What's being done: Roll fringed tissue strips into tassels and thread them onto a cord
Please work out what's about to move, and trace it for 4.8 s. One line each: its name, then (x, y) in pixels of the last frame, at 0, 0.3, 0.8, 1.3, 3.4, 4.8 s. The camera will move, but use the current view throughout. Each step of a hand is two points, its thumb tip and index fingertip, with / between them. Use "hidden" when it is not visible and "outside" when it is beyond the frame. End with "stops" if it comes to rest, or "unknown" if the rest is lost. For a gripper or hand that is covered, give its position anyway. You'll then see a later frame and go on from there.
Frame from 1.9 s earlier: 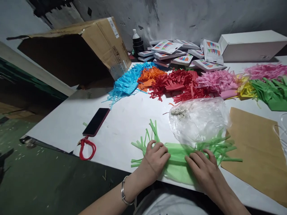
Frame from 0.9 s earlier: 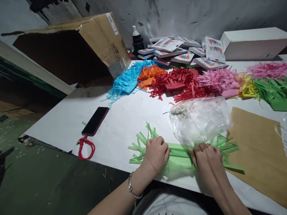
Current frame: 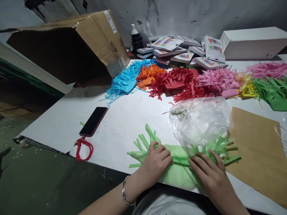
light green fringed tissue tassel: (180, 159) (181, 158) (179, 159) (182, 162) (256, 178) (206, 134)
left hand: (172, 157)/(171, 161) (170, 153)/(168, 156) (173, 156)/(175, 159) (174, 159)/(173, 163) (271, 187)/(262, 187) (197, 140)/(201, 141)
right hand: (195, 166)/(187, 162) (193, 158)/(194, 163) (184, 159)/(181, 160) (197, 170)/(189, 166) outside/(249, 181) (207, 129)/(209, 137)

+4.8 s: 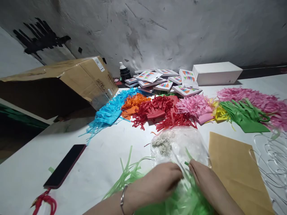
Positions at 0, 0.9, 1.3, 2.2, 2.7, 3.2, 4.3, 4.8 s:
light green fringed tissue tassel: (188, 170) (186, 179) (186, 203) outside outside outside outside outside
left hand: (178, 181)/(182, 183) (187, 179)/(183, 184) (187, 205)/(183, 210) outside outside outside outside outside
right hand: (189, 163)/(191, 174) (194, 185)/(190, 190) (195, 210)/outside outside outside outside outside outside

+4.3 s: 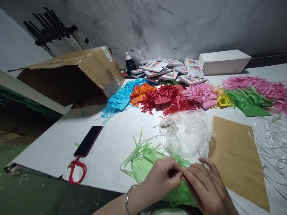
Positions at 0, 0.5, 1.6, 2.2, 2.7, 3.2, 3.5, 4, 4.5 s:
light green fringed tissue tassel: (182, 173) (184, 172) (131, 148) stops
light green fringed tissue sheet: (146, 163) (146, 163) (172, 172) (163, 168) (165, 162) (170, 176) (171, 184) (170, 177) (166, 177)
left hand: (178, 175)/(180, 179) (177, 171)/(178, 174) (163, 184)/(165, 175) (145, 158)/(143, 150) (166, 192)/(169, 175) (165, 201)/(170, 188) (158, 202)/(167, 199) (157, 174)/(157, 178) (153, 178)/(157, 169)
right hand: (189, 178)/(182, 173) (188, 173)/(184, 173) (192, 170)/(193, 166) (166, 194)/(168, 174) (170, 171)/(170, 161) (179, 205)/(173, 192) (182, 205)/(174, 198) (178, 171)/(178, 170) (175, 189)/(169, 188)

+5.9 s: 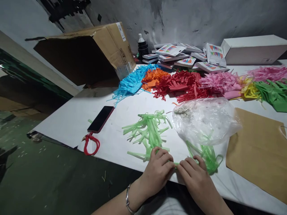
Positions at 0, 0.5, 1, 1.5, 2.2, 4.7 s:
light green fringed tissue sheet: (176, 165) (180, 167) (177, 168) (181, 168) (181, 166) (204, 139)
left hand: (174, 165)/(174, 168) (169, 162)/(169, 166) (173, 165)/(174, 167) (173, 165)/(172, 169) (177, 162)/(175, 169) (203, 125)/(204, 124)
right hand: (182, 169)/(177, 169) (194, 167)/(193, 171) (184, 170)/(179, 168) (196, 175)/(187, 171) (188, 170)/(182, 167) (211, 137)/(207, 142)

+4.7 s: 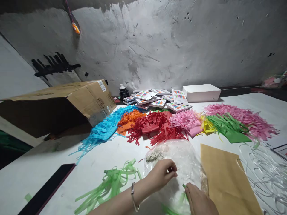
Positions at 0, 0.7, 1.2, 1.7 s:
left hand: (176, 177)/(176, 174) (177, 178)/(173, 178) (178, 170)/(172, 171) (179, 166)/(174, 168)

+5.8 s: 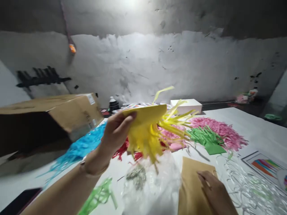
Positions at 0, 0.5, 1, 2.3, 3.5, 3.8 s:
yellow fringed tissue stack: (146, 124) outside outside outside outside outside
left hand: (135, 115)/(138, 116) outside/(106, 213) outside outside outside outside
right hand: (201, 177)/(197, 175) (125, 186)/(128, 178) outside outside outside outside

